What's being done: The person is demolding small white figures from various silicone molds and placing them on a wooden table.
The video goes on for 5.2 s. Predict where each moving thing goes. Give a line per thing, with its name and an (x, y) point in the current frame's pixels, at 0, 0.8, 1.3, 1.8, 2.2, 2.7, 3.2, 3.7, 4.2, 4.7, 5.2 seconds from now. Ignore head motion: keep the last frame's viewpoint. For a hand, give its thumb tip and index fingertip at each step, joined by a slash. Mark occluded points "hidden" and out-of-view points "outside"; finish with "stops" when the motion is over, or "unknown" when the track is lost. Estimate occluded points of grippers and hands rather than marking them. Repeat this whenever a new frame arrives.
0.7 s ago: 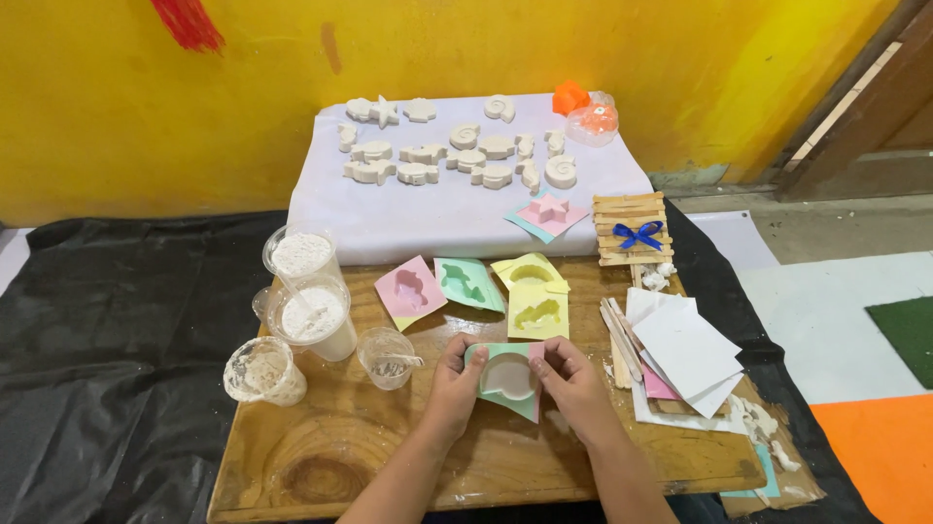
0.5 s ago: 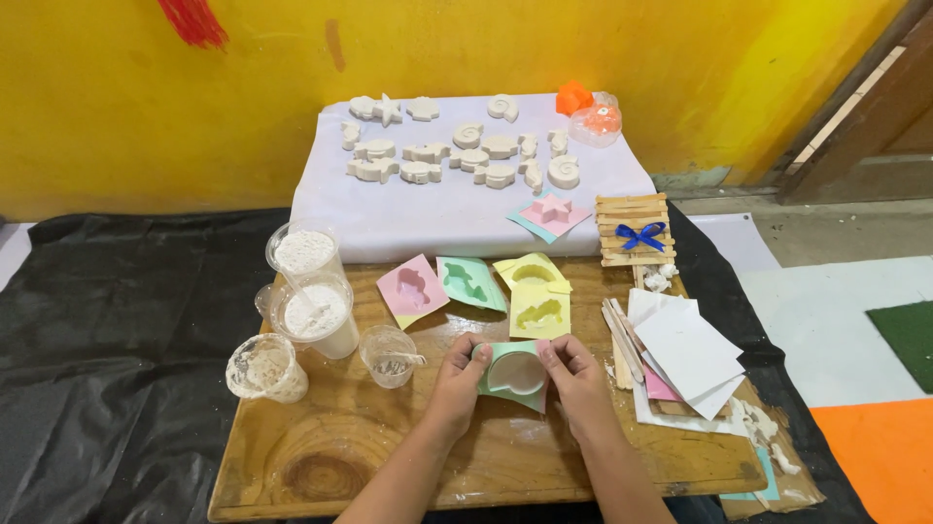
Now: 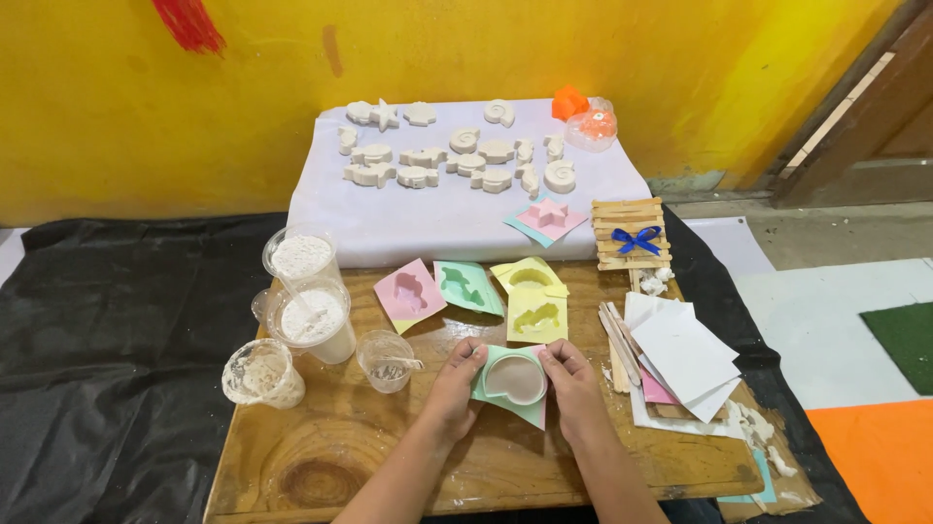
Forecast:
mint green silicone shell mold with pink corner: (513, 383) (513, 346) (508, 339) (528, 312) (516, 317) (517, 319) (521, 322) (509, 315) (524, 318) (547, 325) (582, 315)
white spiral shell figure: (515, 378) (515, 339) (510, 333) (512, 323) (495, 328) (498, 333) (502, 337) (491, 337) (501, 339) (519, 354) (503, 329)
left hand: (485, 348)/(485, 357) (477, 323)/(488, 321) (475, 321)/(476, 326) (497, 330)/(482, 307) (510, 341)/(506, 312) (512, 344)/(514, 320) (519, 352)/(519, 325) (513, 340)/(515, 325) (514, 348)/(517, 327) (523, 362)/(531, 343) (492, 335)/(502, 316)
right hand: (540, 351)/(545, 371) (546, 318)/(545, 329) (542, 314)/(539, 326) (551, 314)/(548, 327) (533, 322)/(535, 339) (534, 323)/(533, 333) (539, 322)/(537, 324) (506, 334)/(518, 336) (535, 322)/(542, 337) (561, 311)/(558, 323) (612, 300)/(601, 302)

